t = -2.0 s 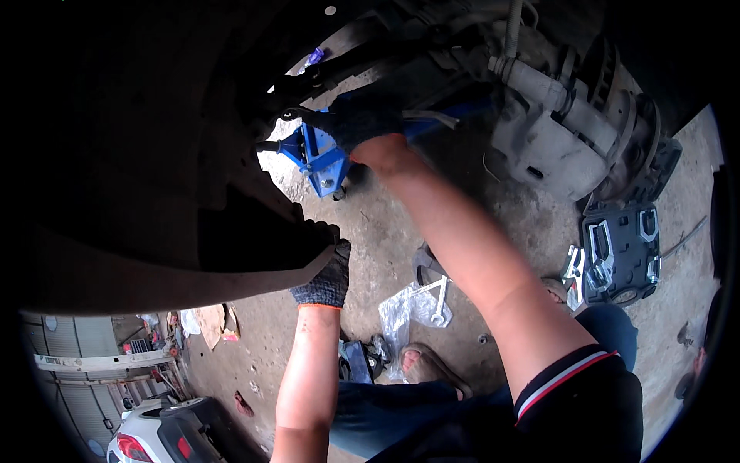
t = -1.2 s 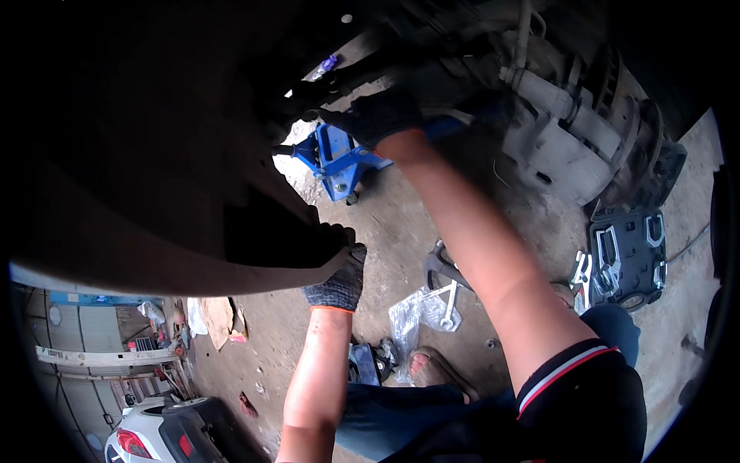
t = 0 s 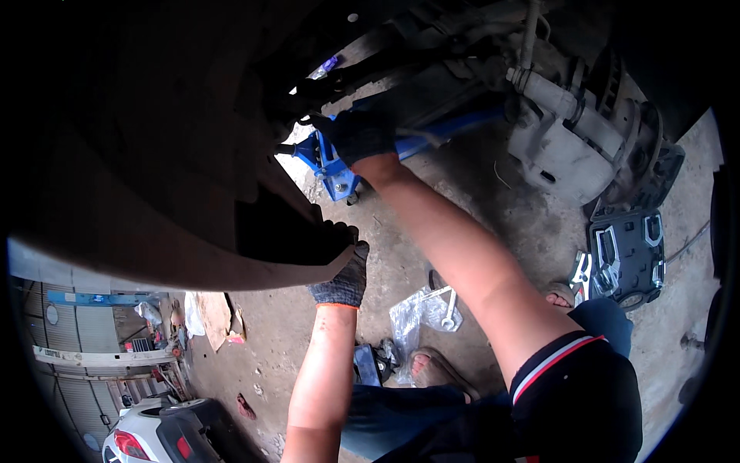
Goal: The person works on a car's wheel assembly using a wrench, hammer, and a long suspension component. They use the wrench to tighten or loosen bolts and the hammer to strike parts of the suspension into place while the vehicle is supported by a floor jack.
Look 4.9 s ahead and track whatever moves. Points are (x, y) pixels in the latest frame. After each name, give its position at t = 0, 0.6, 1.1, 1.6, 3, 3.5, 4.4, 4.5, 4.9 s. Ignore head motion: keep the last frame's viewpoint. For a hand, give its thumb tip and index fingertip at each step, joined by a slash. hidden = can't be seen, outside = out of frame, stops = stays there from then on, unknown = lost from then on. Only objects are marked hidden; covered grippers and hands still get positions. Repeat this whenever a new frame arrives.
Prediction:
long offset ring wrench: (376, 126) (398, 110) (405, 98) (405, 83) (325, 167) (400, 100) (337, 159) (316, 160) (319, 169)
right hand: (341, 133)/(317, 115) (330, 113)/(340, 98) (331, 110)/(338, 87) (319, 111)/(325, 87) (308, 133)/(304, 150) (328, 108)/(331, 92) (316, 157)/(319, 149) (303, 165)/(297, 161) (307, 145)/(302, 138)

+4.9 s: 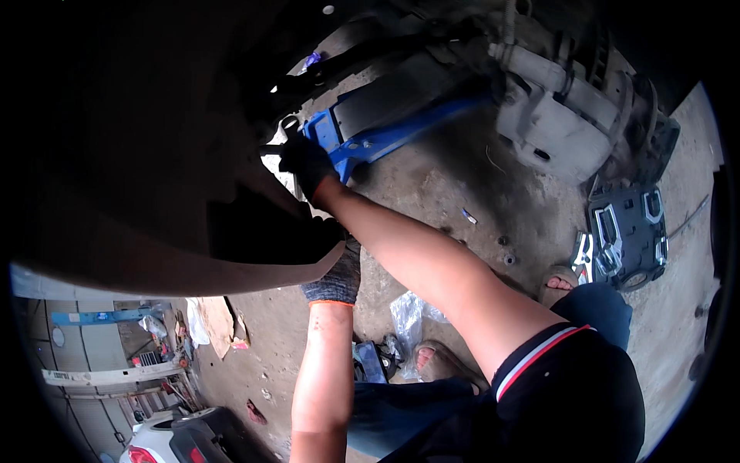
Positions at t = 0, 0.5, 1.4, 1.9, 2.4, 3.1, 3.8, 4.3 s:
long offset ring wrench: (302, 169) (380, 95) (311, 158) (339, 140) (368, 113) (361, 121) (317, 154) (325, 161)
left hand: (346, 230)/(330, 218) (308, 230)/(315, 209) (343, 238)/(333, 228) (341, 234)/(334, 215) (346, 234)/(334, 220) (341, 230)/(330, 214) (307, 231)/(316, 210) (328, 226)/(327, 209)
right hand: (287, 147)/(282, 140) (311, 106)/(308, 98) (291, 135)/(287, 136) (322, 134)/(316, 123) (314, 119)/(313, 111) (323, 130)/(310, 119) (299, 131)/(297, 129) (311, 144)/(305, 137)

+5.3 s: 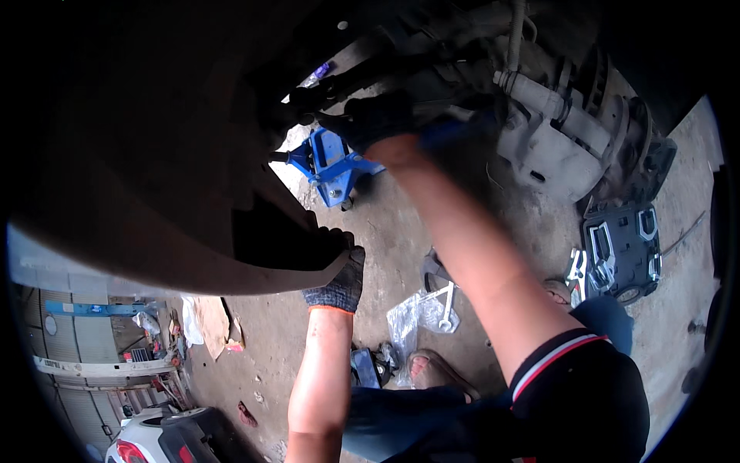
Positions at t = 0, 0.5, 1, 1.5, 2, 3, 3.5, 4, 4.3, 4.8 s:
long offset ring wrench: (391, 120) (363, 153) (368, 151) (368, 151) (368, 151) (368, 151) (340, 155) (332, 156) (324, 154) (338, 163)
claw hammer: (441, 272) (441, 272) (441, 272) (464, 286) (454, 279) (464, 213) (391, 224) (362, 234) (414, 262) (462, 278)
left hand: (323, 240)/(324, 224) (311, 232)/(315, 214) (336, 233)/(336, 221) (340, 233)/(342, 220) (313, 217)/(323, 208) (362, 195)/(347, 186) (357, 165)/(357, 161) (338, 171)/(333, 157) (339, 160)/(341, 157) (337, 156)/(349, 165)
right hand: (336, 127)/(344, 104) (342, 144)/(351, 149) (437, 200)/(447, 195) (457, 271)/(460, 268) (427, 236)/(432, 244) (441, 190)/(444, 197) (373, 210)/(374, 216) (346, 227)/(351, 234) (402, 256)/(406, 262) (444, 265)/(447, 270)

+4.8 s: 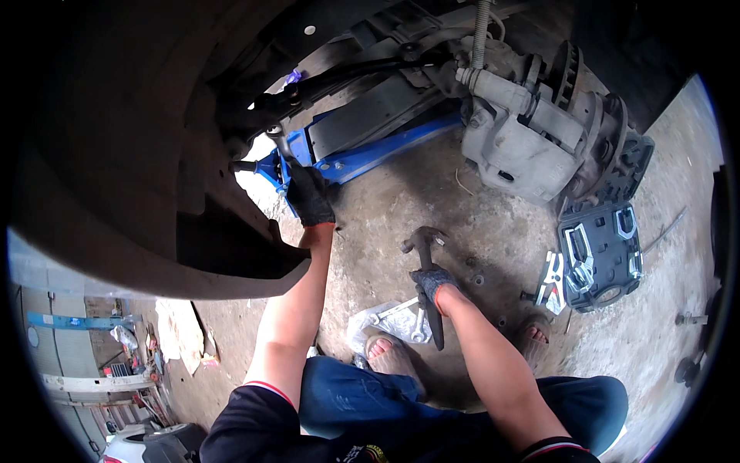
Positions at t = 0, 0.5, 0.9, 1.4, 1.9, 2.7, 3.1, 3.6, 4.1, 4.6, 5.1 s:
long offset ring wrench: (296, 171) (345, 152) (344, 145) (329, 148) (318, 157) (294, 162) (299, 166) (289, 169) (280, 176) (323, 164) (300, 173)
claw hammer: (429, 286) (440, 283) (444, 247) (392, 212) (381, 219) (341, 246) (342, 250) (319, 264) (419, 282) (434, 282) (438, 282)
left hand: (299, 166)/(312, 174) (305, 147)/(333, 141) (342, 134)/(345, 131) (337, 142)/(327, 130) (330, 152)/(312, 136) (308, 165)/(290, 140) (306, 169)/(285, 143) (298, 170)/(280, 149) (285, 167)/(288, 168) (298, 152)/(327, 151) (294, 160)/(311, 167)
right hand: (412, 274)/(416, 278) (417, 270)/(420, 276) (438, 217)/(439, 228) (376, 188)/(380, 196) (375, 188)/(373, 196) (335, 225)/(334, 231) (347, 220)/(346, 227) (330, 238)/(334, 243) (401, 268)/(409, 276) (416, 268)/(422, 275) (421, 264)/(427, 271)

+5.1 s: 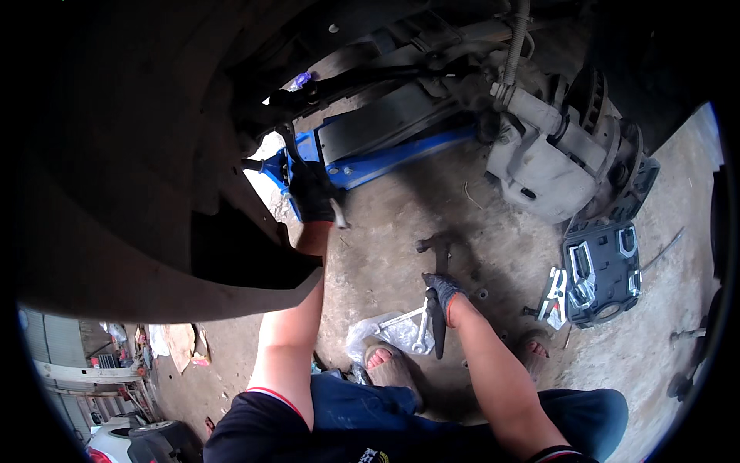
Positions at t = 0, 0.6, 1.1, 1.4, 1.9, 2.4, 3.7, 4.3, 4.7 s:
long offset ring wrench: (310, 176) (344, 178) (352, 179) (350, 165) (361, 163) (354, 159) (321, 182) (308, 180) (294, 186)
claw hammer: (441, 294) (426, 292) (437, 291) (431, 293) (444, 242) (393, 232) (387, 236) (380, 247) (325, 263)
left hand: (300, 162)/(317, 171) (316, 162)/(339, 171) (306, 149)/(333, 157) (310, 142)/(332, 145) (314, 138)/(331, 140) (330, 144)/(336, 144) (325, 165)/(323, 165) (317, 170)/(318, 172) (310, 172)/(312, 172)
right hand: (424, 275)/(430, 283) (414, 273)/(418, 282) (425, 268)/(430, 280) (421, 271)/(423, 281) (442, 222)/(443, 232) (391, 208)/(394, 214) (379, 215)/(380, 225) (374, 228)/(379, 240) (382, 227)/(370, 230)

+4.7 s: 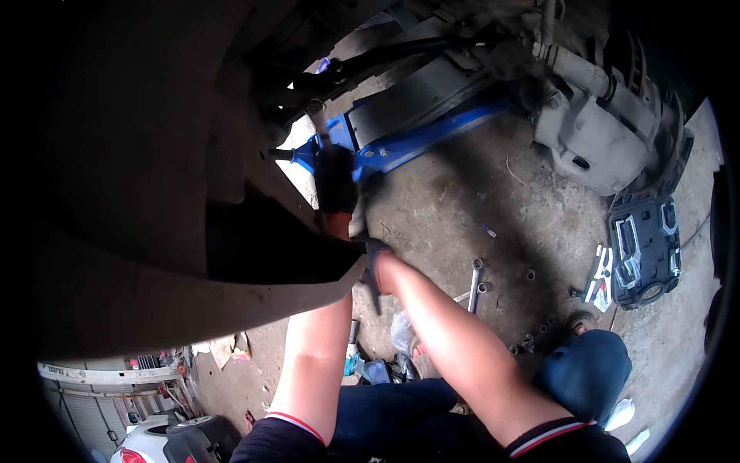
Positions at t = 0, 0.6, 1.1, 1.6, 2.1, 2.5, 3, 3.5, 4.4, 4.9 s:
long offset ring wrench: (335, 166) (410, 189) (440, 241) (440, 241) (440, 241) (440, 241) (440, 241) (440, 241) (428, 223) (438, 214)
claw hammer: (371, 249) (475, 285) (493, 292) stops
left hand: (350, 155)/(353, 155) (403, 176)/(398, 179) (454, 112)/(448, 106) (452, 135)/(449, 138) (358, 200)/(334, 206) (384, 237)/(348, 223) (364, 238)/(338, 225) (407, 223)/(385, 208) (455, 223)/(446, 224) (432, 201)/(422, 191)
right hand: (429, 209)/(417, 212) (465, 283)/(474, 280) (621, 15)/outside (609, 34)/(592, 28) (597, 80)/(578, 53) (628, 97)/(610, 63) (637, 115)/(633, 99) (618, 65)/(606, 41) (552, 82)/(547, 43) (549, 75)/(558, 54)

